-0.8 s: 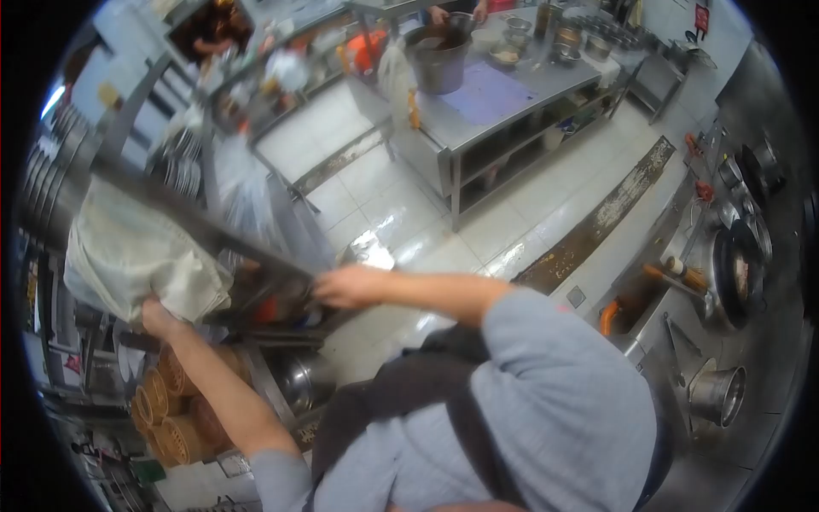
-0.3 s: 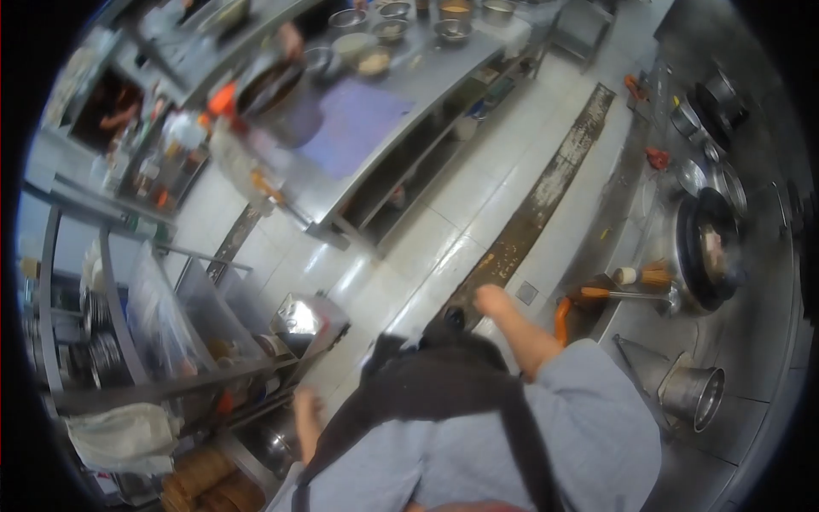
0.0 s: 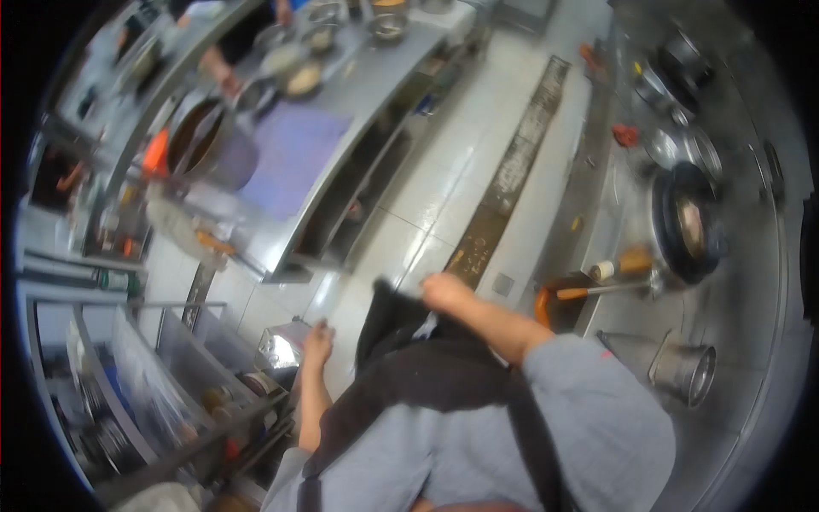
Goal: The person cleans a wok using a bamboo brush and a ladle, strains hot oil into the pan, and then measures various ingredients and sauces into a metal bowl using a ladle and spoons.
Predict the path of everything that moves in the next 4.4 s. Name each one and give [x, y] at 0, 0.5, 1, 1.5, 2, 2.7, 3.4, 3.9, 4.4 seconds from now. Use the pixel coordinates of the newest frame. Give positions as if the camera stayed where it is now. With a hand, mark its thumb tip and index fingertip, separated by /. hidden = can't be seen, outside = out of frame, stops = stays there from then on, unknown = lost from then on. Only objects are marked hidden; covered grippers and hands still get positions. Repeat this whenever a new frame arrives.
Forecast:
left hand: [330, 326]/[322, 317] [261, 11]/outside [276, 239]/[268, 229] [278, 239]/[268, 229] [268, 244]/[262, 230] [292, 206]/[287, 188] [292, 207]/[289, 190] unknown
right hand: [427, 294]/[425, 290] [398, 270]/[404, 267] [379, 260]/[383, 263] [290, 263]/[294, 261] [72, 340]/[55, 327] [327, 213]/[332, 204] [438, 87]/[445, 91] unknown

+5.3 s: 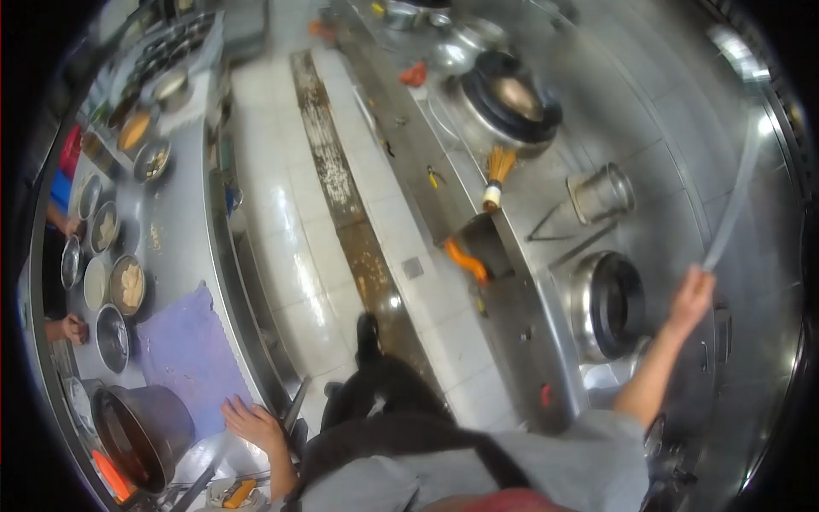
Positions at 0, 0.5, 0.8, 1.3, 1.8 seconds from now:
long metal ladle with wooden handle: [741, 182] [758, 337] [690, 178] [530, 193] [498, 183]
right hand: [693, 263]/[692, 266] [787, 263]/[776, 252] [630, 217]/[627, 225] [512, 232]/[519, 236] [410, 253]/[408, 249]

